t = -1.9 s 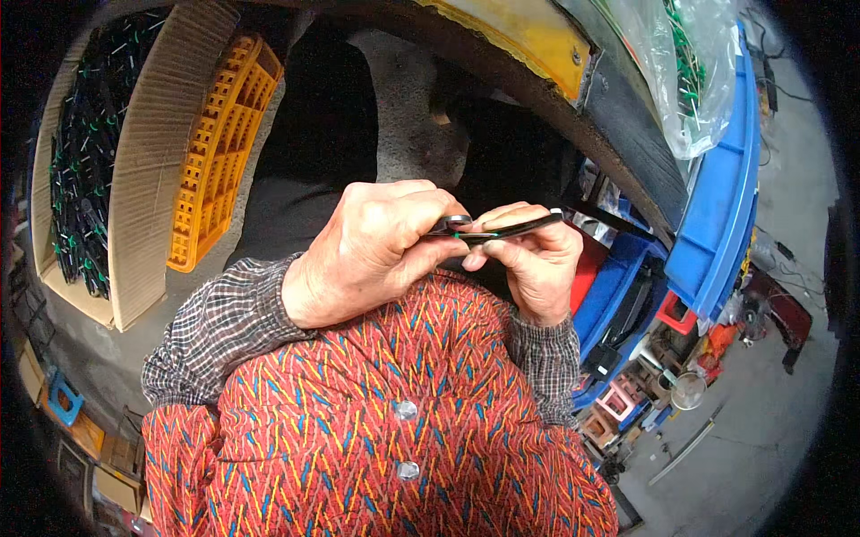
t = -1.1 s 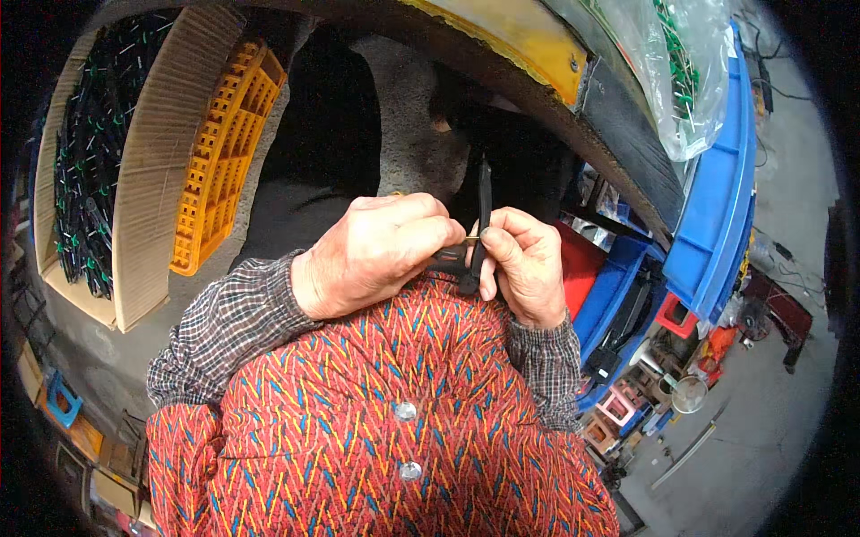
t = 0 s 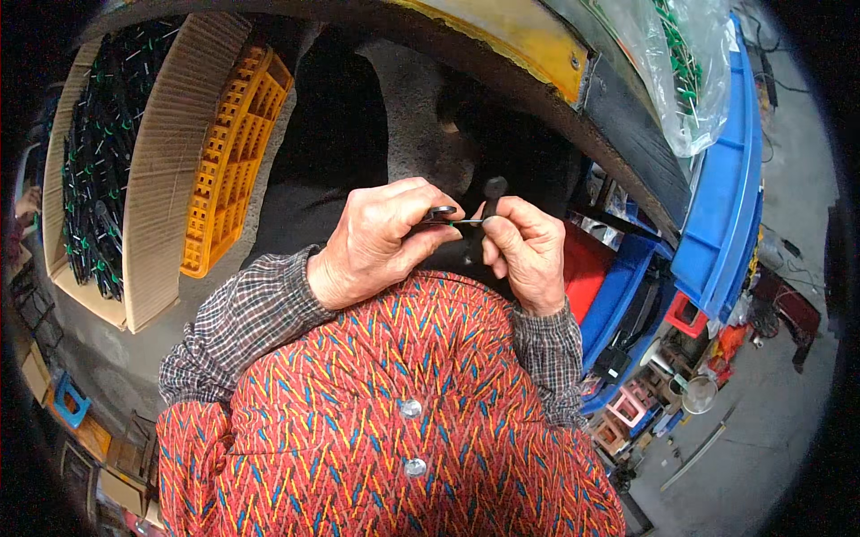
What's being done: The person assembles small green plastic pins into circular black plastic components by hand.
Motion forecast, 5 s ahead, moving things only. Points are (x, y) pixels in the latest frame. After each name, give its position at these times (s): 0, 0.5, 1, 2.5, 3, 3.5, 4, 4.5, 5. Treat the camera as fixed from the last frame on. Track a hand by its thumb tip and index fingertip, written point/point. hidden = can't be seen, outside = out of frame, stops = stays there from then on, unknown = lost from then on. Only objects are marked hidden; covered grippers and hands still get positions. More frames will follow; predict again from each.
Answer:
black plastic compass body: (481, 219) (477, 192) (474, 176) (455, 158) (447, 159) (437, 173) (415, 206) (445, 187) (424, 192)
metal pin with green wheel: (476, 222) (447, 208) (447, 209) (441, 197) (435, 200) (429, 205) (416, 215) (447, 194) (432, 205)
left hand: (451, 227)/(453, 213) (450, 217)/(452, 190) (446, 196)/(466, 165) (413, 130)/(461, 127) (401, 126)/(451, 135) (396, 116)/(441, 146) (379, 116)/(425, 180) (436, 201)/(437, 170) (420, 189)/(426, 170)
right hand: (486, 220)/(477, 218) (479, 216)/(466, 215) (479, 208)/(466, 198) (417, 241)/(477, 164) (410, 242)/(465, 168) (411, 243)/(446, 178) (409, 245)/(429, 210) (422, 227)/(435, 196) (442, 213)/(429, 216)

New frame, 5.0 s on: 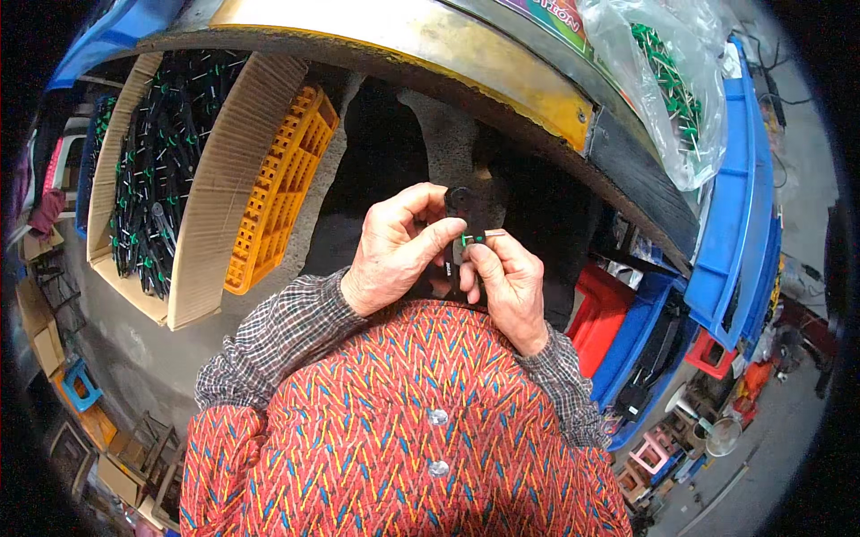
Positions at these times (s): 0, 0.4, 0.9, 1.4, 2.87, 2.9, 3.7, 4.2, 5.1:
metal pin with green wheel: (466, 240) (464, 239) (459, 236) (457, 238) (454, 234) stops
left hand: (456, 225)/(462, 209) (459, 222)/(464, 209) (459, 202)/(459, 216) (460, 203)/(461, 214) (454, 203)/(459, 209) stops
right hand: (474, 248)/(463, 250) (467, 249)/(460, 263) (474, 244)/(456, 243) (456, 246)/(452, 228) (454, 237)/(447, 235) (453, 240)/(447, 238) (446, 242)/(443, 231) stops

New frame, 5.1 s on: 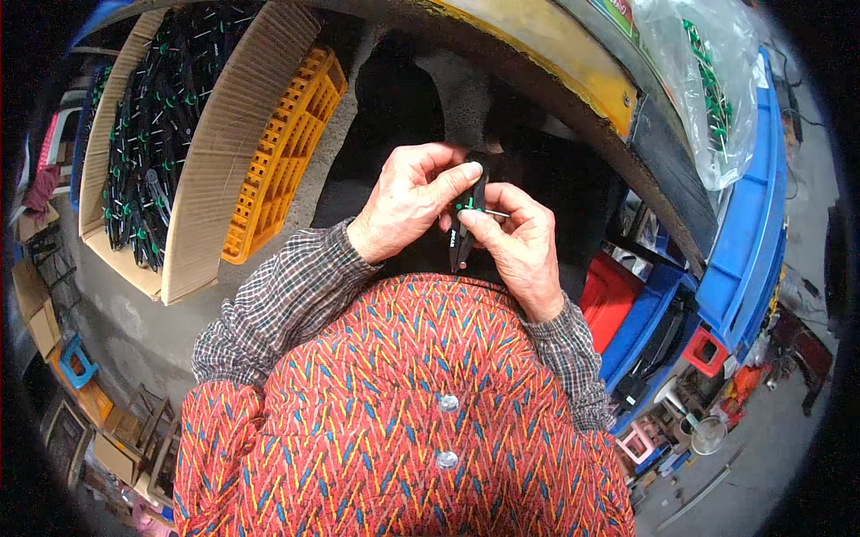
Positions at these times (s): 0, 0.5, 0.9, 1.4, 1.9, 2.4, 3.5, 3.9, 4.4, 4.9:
black plastic compass body: (469, 203) (453, 203) (319, 138) (150, 73) hidden hidden hidden hidden hidden hidden
metal pin with green wheel: (470, 205) (456, 194) (320, 129) hidden hidden hidden hidden hidden hidden hidden
left hand: (475, 172)/(475, 184) (463, 158)/(459, 177) (309, 94)/(319, 102) (142, 67)/(141, 67) (132, 70)/(128, 64) (126, 86)/(122, 75) unknown
right hand: (466, 216)/(462, 199) (483, 207)/(478, 191) (489, 207)/(482, 200) (476, 205)/(472, 202) (473, 205)/(466, 208) (467, 202)/(462, 208) (465, 198)/(461, 202) (536, 204)/(541, 193) (717, 152)/(723, 147) (695, 107)/(705, 102)

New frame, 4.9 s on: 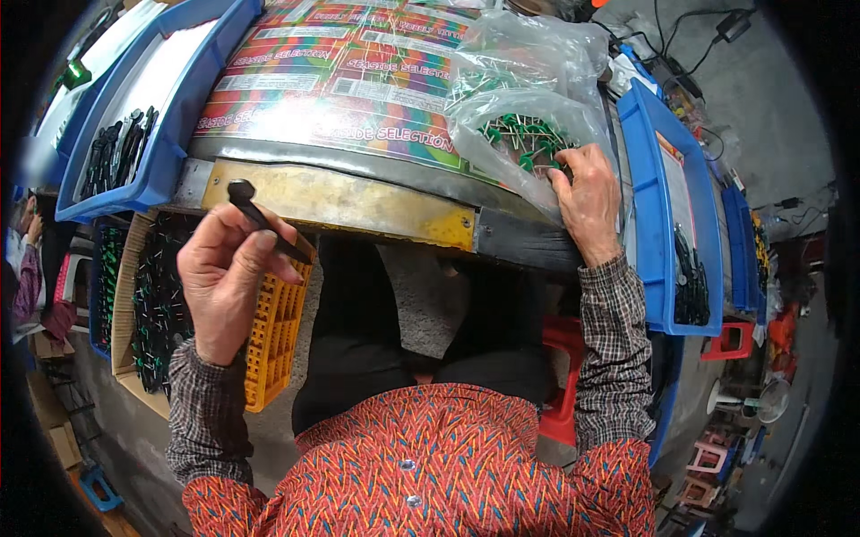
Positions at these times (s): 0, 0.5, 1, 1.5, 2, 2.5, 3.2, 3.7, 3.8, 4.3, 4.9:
black plastic compass body: (266, 222) (348, 262) (393, 301) (387, 319) (387, 319) (386, 319) (387, 318) (386, 318) (387, 318) (387, 324) (377, 344)
metal pin with green wheel: hidden (567, 171) (482, 289) (431, 329) (431, 328) (430, 328) (431, 327) (431, 329) (432, 330) (446, 338) (417, 347)
left hand: (268, 233)/(265, 232) (347, 264)/(354, 261) (401, 316)/(405, 304) (401, 333)/(401, 333) unknown
right hand: (556, 172)/(563, 161) (565, 180)/(570, 167) (477, 298)/(492, 284) (429, 339)/(443, 321) (443, 326)/(448, 334) (441, 331)/(446, 328) (443, 328)/(446, 329) (429, 344)/(427, 316) (430, 344)/(427, 317) (437, 348)/(442, 335) (411, 358)/(416, 340)

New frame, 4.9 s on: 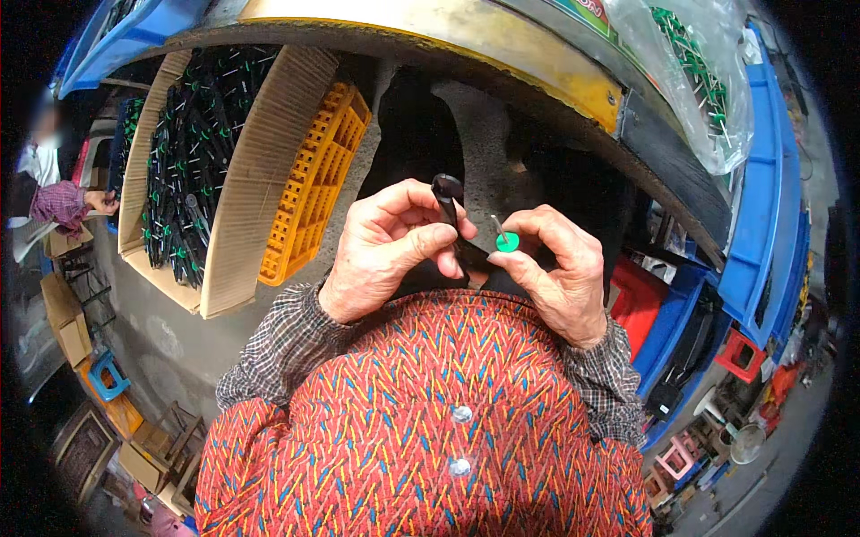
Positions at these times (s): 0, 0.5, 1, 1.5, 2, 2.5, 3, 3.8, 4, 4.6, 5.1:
black plastic compass body: (454, 226) (416, 226) (405, 224) (407, 221) (412, 225) (399, 222) (399, 224) (405, 229) (413, 229) (435, 229) (438, 232)
metal pin with green wheel: (507, 242) (473, 256) (456, 256) (454, 251) (455, 249) (456, 248) (447, 250) (451, 251) (452, 250) (458, 252) (461, 252)
left hand: (445, 228)/(451, 211) (407, 233)/(425, 219) (398, 233)/(416, 220) (398, 232)/(417, 216) (410, 235)/(419, 219) (397, 235)/(411, 219) (393, 234)/(409, 219) (404, 238)/(413, 225) (406, 236)/(414, 226) (419, 245)/(423, 235) (426, 254)/(426, 244)
right hand: (495, 254)/(508, 232) (469, 271)/(478, 248) (456, 273)/(463, 244) (451, 266)/(460, 240) (451, 258)/(459, 242) (455, 259)/(462, 239) (448, 262)/(455, 246) (446, 264)/(454, 259) (448, 264)/(456, 258) (464, 254)/(470, 248) (454, 271)/(466, 238)

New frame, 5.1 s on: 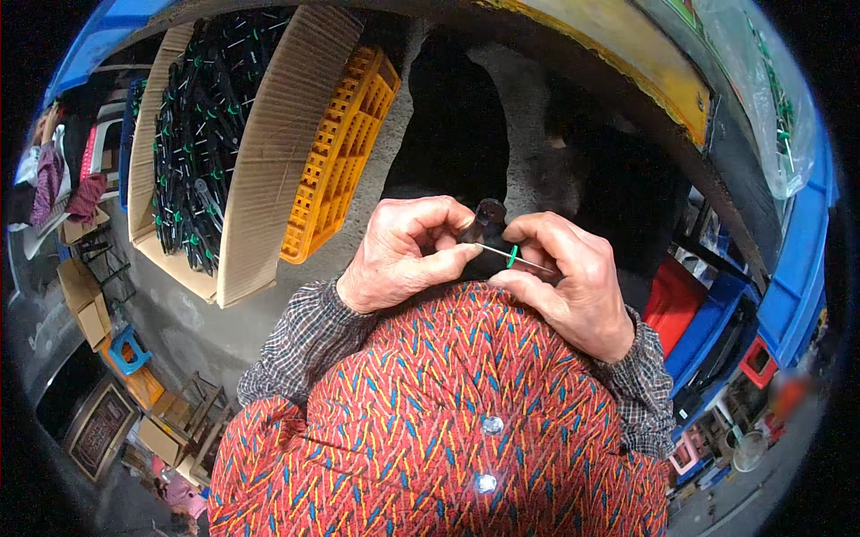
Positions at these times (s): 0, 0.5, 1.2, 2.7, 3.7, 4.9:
black plastic compass body: (485, 228) (497, 228) (540, 246) (543, 239) (542, 238) hidden
metal pin with green wheel: (512, 256) (522, 255) (552, 255) (549, 235) stops
left hand: (470, 253)/(470, 241) (480, 250)/(482, 236) (528, 265)/(525, 248) (536, 242)/(525, 232) (536, 241)/(526, 231) unknown
right hand: (502, 278)/(518, 241) (507, 267)/(525, 241) (535, 270)/(553, 238) (547, 250)/(545, 228) (550, 244)/(542, 234) (553, 244)/(545, 233)

